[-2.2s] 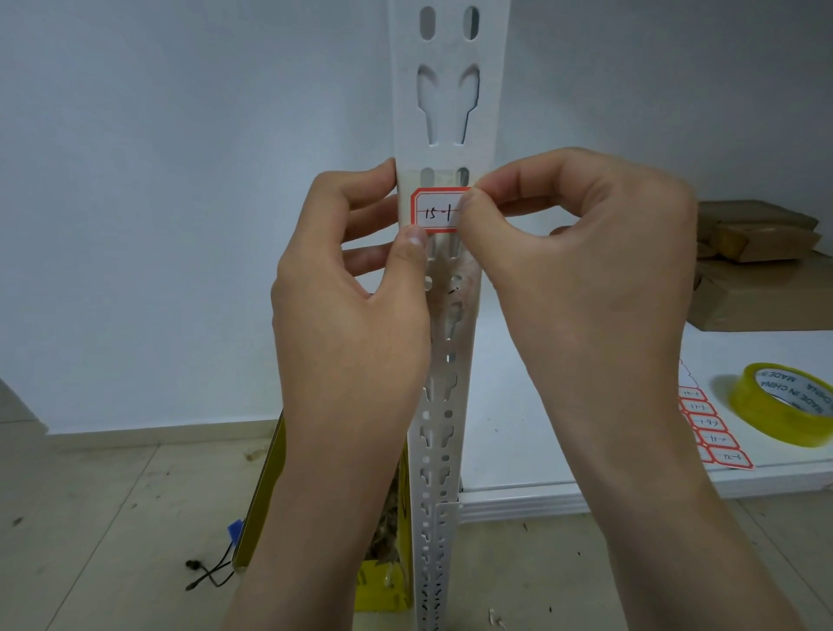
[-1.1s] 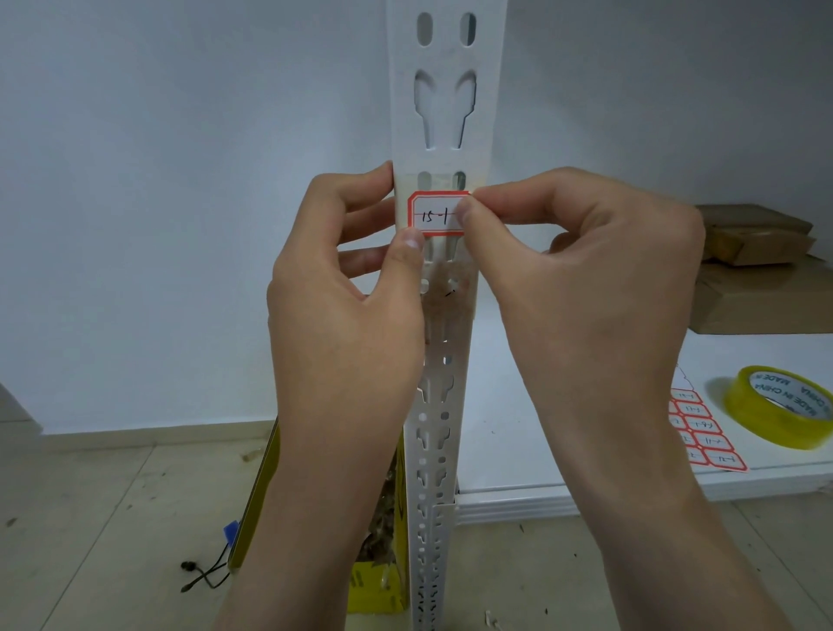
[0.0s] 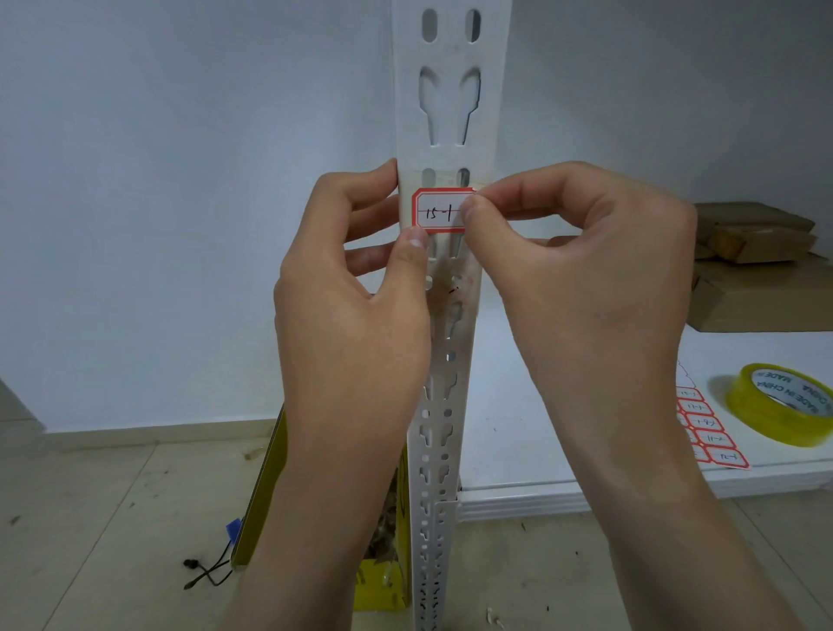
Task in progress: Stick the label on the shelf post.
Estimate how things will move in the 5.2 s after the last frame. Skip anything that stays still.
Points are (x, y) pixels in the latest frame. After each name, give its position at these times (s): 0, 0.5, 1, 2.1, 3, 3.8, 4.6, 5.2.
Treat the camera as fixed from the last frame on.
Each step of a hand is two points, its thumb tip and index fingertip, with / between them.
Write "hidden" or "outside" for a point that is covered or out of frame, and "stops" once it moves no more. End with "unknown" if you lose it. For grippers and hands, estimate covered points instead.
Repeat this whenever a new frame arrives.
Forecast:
right hand: (470, 178)/(476, 189) (478, 173)/(477, 180) (470, 170)/(470, 181) (488, 173)/(489, 170) (463, 174)/(470, 190) (471, 180)/(463, 194) (455, 180)/(470, 194) (470, 166)/(475, 172)

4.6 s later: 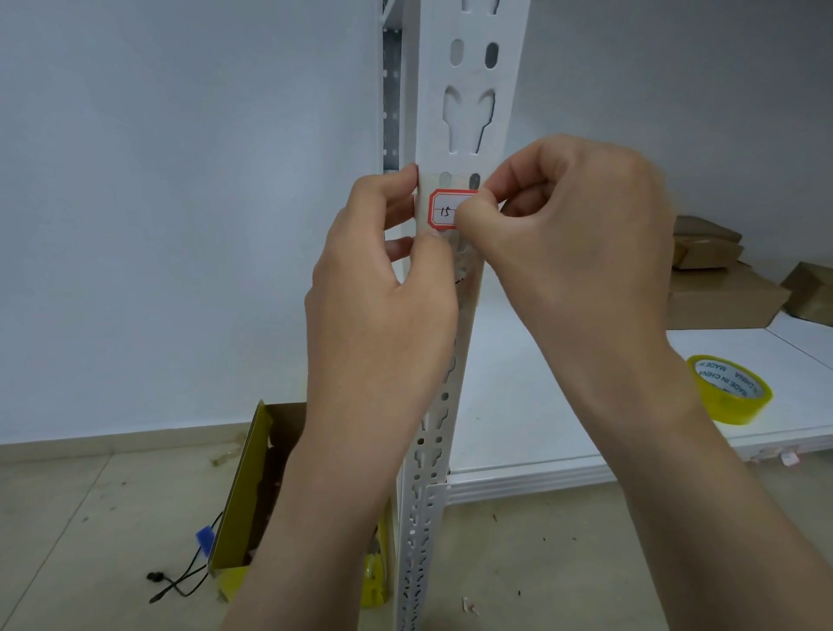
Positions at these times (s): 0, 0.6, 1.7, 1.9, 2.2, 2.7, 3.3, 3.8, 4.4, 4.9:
left hand: (434, 218)/(434, 155) (438, 211)/(430, 154) (449, 209)/(430, 156) (449, 210)/(430, 158) (445, 216)/(430, 158) (443, 220)/(432, 159) (445, 220)/(430, 158) (449, 215)/(433, 158) (446, 219)/(435, 159) (449, 212)/(433, 165)
right hand: (468, 184)/(479, 197) (482, 172)/(483, 178) (471, 181)/(488, 191) (468, 181)/(488, 191) (471, 189)/(486, 195) (476, 182)/(480, 185) (471, 171)/(484, 185) (476, 189)/(484, 191) (495, 188)/(474, 161) (478, 179)/(491, 171)

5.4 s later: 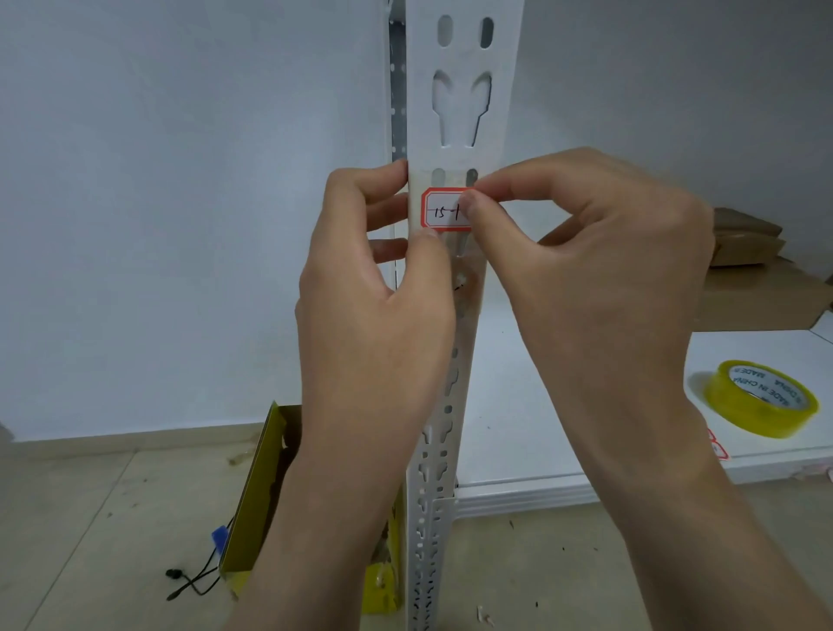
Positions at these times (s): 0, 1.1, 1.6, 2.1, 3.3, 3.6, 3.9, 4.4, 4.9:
right hand: (471, 170)/(479, 164) (469, 174)/(484, 175) (477, 175)/(480, 174) (466, 179)/(481, 181) (473, 193)/(488, 187) (473, 186)/(475, 173) (469, 192)/(474, 175) stops

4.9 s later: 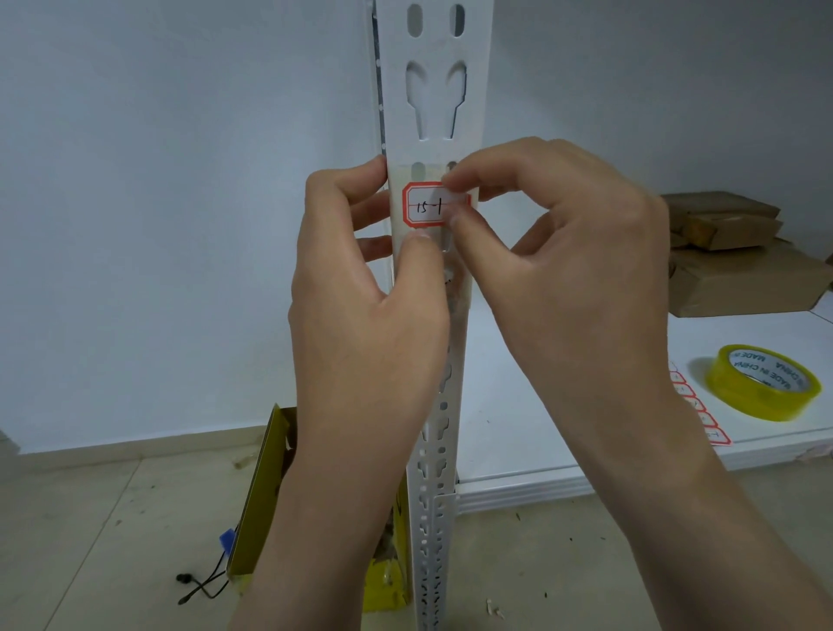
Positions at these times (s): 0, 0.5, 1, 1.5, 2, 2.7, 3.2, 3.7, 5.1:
left hand: (430, 215)/(401, 154) (430, 212)/(404, 153) (428, 213)/(403, 156) (430, 208)/(401, 154) (428, 213)/(403, 156) (430, 213)/(405, 156) (426, 218)/(407, 158) (413, 190)/(365, 134) (415, 178)/(402, 166)
right hand: (456, 188)/(454, 172) (456, 192)/(457, 183) (456, 188)/(446, 172) (464, 188)/(442, 165) (463, 197)/(425, 170) (453, 204)/(417, 179) (450, 218)/(416, 196) (481, 196)/(448, 156) (488, 194)/(487, 160)

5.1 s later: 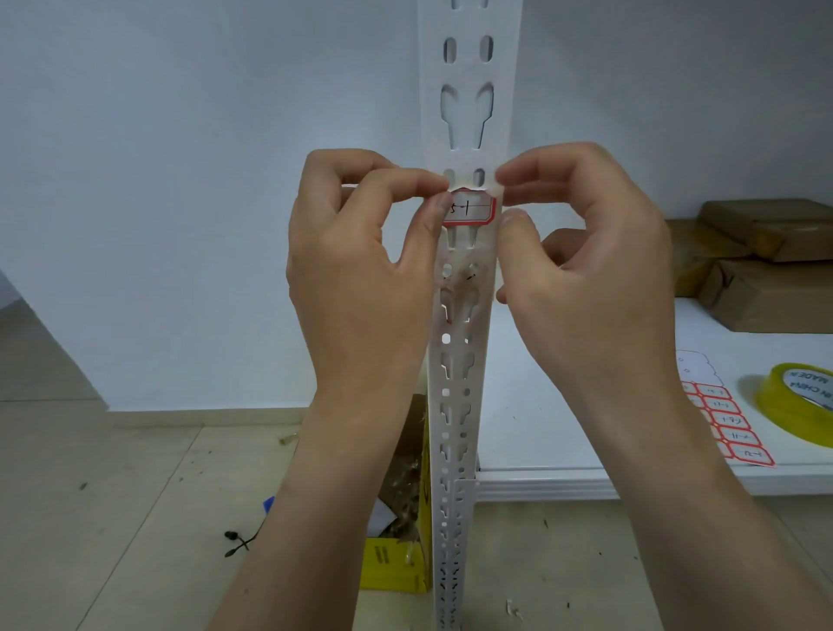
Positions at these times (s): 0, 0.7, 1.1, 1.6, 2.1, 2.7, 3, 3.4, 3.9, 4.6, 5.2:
left hand: (444, 183)/(434, 173) (435, 188)/(427, 189) (445, 188)/(419, 169) (445, 190)/(426, 185) (443, 197)/(427, 192) (441, 199)/(422, 187) (441, 202)/(426, 197) (446, 206)/(427, 202) (443, 209)/(428, 205) (448, 213)/(436, 211) (451, 216)/(441, 213)
right hand: (507, 199)/(507, 168) (511, 197)/(551, 164) (509, 201)/(540, 168) (514, 204)/(529, 177) (512, 201)/(535, 175) (512, 202)/(532, 171) (518, 202)/(534, 168) (520, 201)/(536, 170) (520, 205)/(497, 199) (477, 212)/(456, 202) (482, 212)/(461, 205)

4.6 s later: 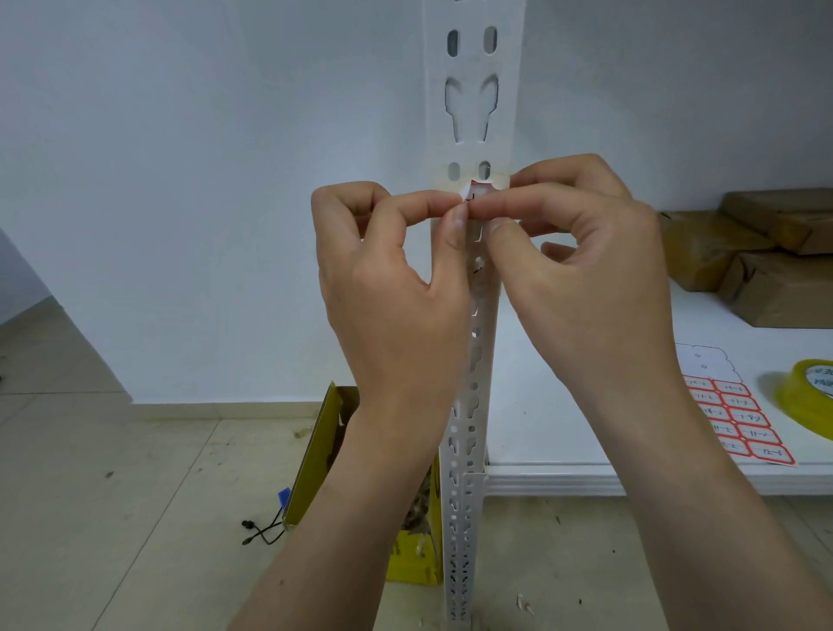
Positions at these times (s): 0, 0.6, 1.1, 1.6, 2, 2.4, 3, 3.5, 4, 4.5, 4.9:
left hand: (453, 206)/(442, 204) (456, 208)/(447, 206) (416, 215)/(424, 193) (402, 225)/(418, 195) (423, 208)/(424, 191) (422, 210)/(423, 190) (422, 213)/(423, 194) (431, 209)/(424, 194) (437, 215)/(423, 192) (438, 219)/(424, 193) (446, 205)/(428, 191)
right hand: (483, 204)/(462, 194) (488, 203)/(466, 197) (483, 195)/(467, 185) (448, 188)/(453, 204) (453, 196)/(456, 206) (451, 192)/(461, 208) (459, 197)/(464, 211) (460, 194)/(471, 210) (468, 199)/(480, 217) (477, 197)/(485, 218) (477, 210)/(489, 226)

